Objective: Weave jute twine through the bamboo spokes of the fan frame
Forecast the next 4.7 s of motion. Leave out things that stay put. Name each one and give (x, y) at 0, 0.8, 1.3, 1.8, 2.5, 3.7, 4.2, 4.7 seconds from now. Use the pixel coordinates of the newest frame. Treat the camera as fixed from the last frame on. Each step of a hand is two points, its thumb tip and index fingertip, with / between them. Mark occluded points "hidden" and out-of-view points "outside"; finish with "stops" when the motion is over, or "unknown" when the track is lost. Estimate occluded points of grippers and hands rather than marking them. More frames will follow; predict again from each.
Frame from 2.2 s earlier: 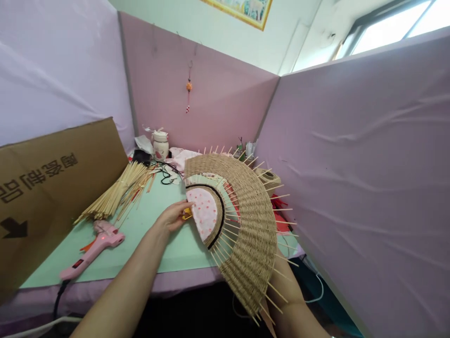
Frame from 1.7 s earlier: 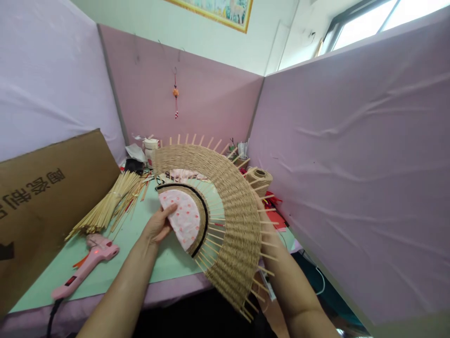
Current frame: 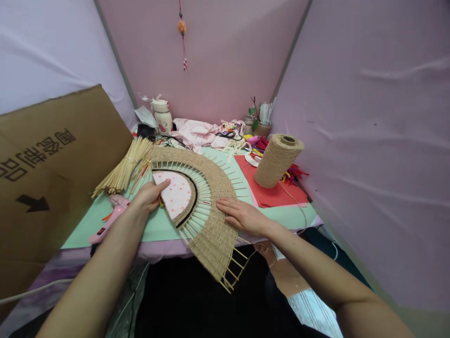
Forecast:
left hand: (171, 183)/(172, 180) (170, 183)/(171, 180) (172, 175)/(171, 169) (171, 176)/(171, 170) (173, 176)/(171, 170) (173, 187)/(174, 181) stops
right hand: (225, 218)/(215, 206) (227, 203)/(218, 189) (231, 230)/(220, 206) unknown

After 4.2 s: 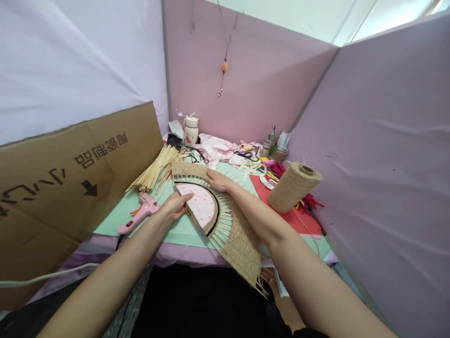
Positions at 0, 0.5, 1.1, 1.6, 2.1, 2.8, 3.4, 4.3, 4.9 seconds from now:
woven jute and bamboo fan: (224, 208) (222, 209) (219, 213) (217, 213) (225, 207) (225, 208) (225, 173) (224, 165) (223, 163)
left hand: (195, 194)/(196, 189) (195, 195)/(196, 189) (194, 195)/(196, 188) (195, 194)/(195, 189) (194, 194)/(196, 188) (190, 194)/(192, 189) (187, 164)/(188, 158) stops

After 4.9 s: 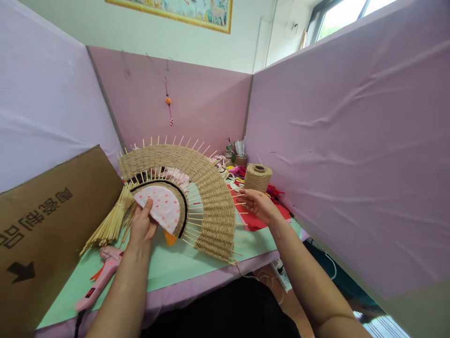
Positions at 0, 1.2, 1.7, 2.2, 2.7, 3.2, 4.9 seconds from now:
woven jute and bamboo fan: (190, 188) (201, 199) (203, 197) (200, 196) (204, 212) (208, 236) (203, 237)
left hand: (153, 199)/(150, 194) (161, 201)/(159, 196) (162, 201)/(160, 197) (162, 202)/(160, 197) (165, 205)/(164, 201) (171, 224)/(173, 222) (174, 228)/(173, 223)
right hand: (245, 192)/(241, 192) (212, 143)/(210, 145) unknown

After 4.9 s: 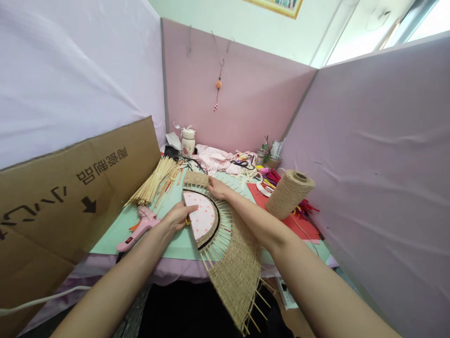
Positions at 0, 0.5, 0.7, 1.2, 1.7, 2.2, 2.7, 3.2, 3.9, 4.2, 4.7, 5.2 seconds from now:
woven jute and bamboo fan: (226, 223) (225, 216) (227, 201) (235, 173) (226, 165) (224, 162) (226, 163) (229, 168) (228, 169) (228, 169) (232, 171) (242, 191)
loose strand of jute twine: (265, 281) (265, 281) (265, 281) (265, 281) (265, 281) (258, 238) (267, 233) (279, 233) (278, 233) (278, 232) (283, 251) (286, 258)
left hand: (201, 206)/(201, 201) (192, 205)/(192, 198) (191, 190)/(190, 182) (203, 168)/(202, 162) (195, 167)/(192, 161) (193, 166)/(192, 161) (194, 168)/(195, 163) (198, 169)/(197, 164) (198, 169)/(196, 164) (198, 169)/(196, 164) (201, 171)/(202, 166) (210, 180)/(211, 174)

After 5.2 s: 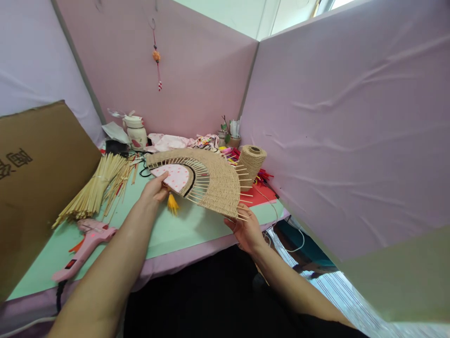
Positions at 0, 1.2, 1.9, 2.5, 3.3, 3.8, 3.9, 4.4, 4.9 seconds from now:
woven jute and bamboo fan: (204, 177) (204, 185) (202, 188) stops
loose strand of jute twine: (246, 225) (234, 230) (237, 227) (237, 233) (237, 233) (236, 232) (238, 234) (239, 225) (239, 221)
left hand: (169, 173)/(169, 167) (233, 226)/(229, 234) (228, 225)/(232, 228) (227, 226)/(229, 227) (227, 226)/(231, 228) (227, 226)/(232, 227) (226, 226)/(231, 227) (228, 230)/(232, 231) (227, 230)/(231, 231)
right hand: (233, 208)/(236, 209) (232, 219)/(232, 221) (240, 226)/(241, 231) (221, 171)/(216, 170) (226, 174)/(225, 175) (244, 234)/(239, 231) (241, 235)/(240, 236) (244, 225)/(245, 229) (243, 221)/(243, 225)

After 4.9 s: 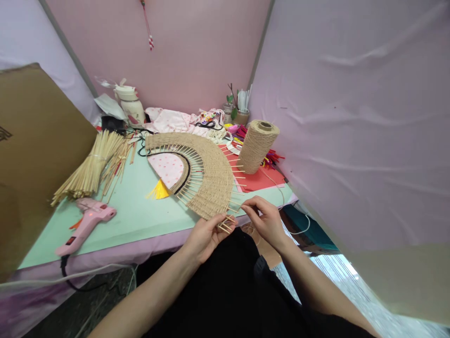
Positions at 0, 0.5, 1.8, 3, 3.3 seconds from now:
loose strand of jute twine: (238, 208) (237, 211) (233, 203) (219, 214) (226, 218)
left hand: (226, 214)/(231, 216) (226, 215)/(230, 216) (216, 216)/(223, 218) (211, 216)/(215, 219) (209, 227)/(206, 226)
right hand: (244, 207)/(244, 211) (243, 211)/(244, 215) (235, 202)/(237, 205) (217, 222)/(219, 221) (231, 216)/(232, 216)

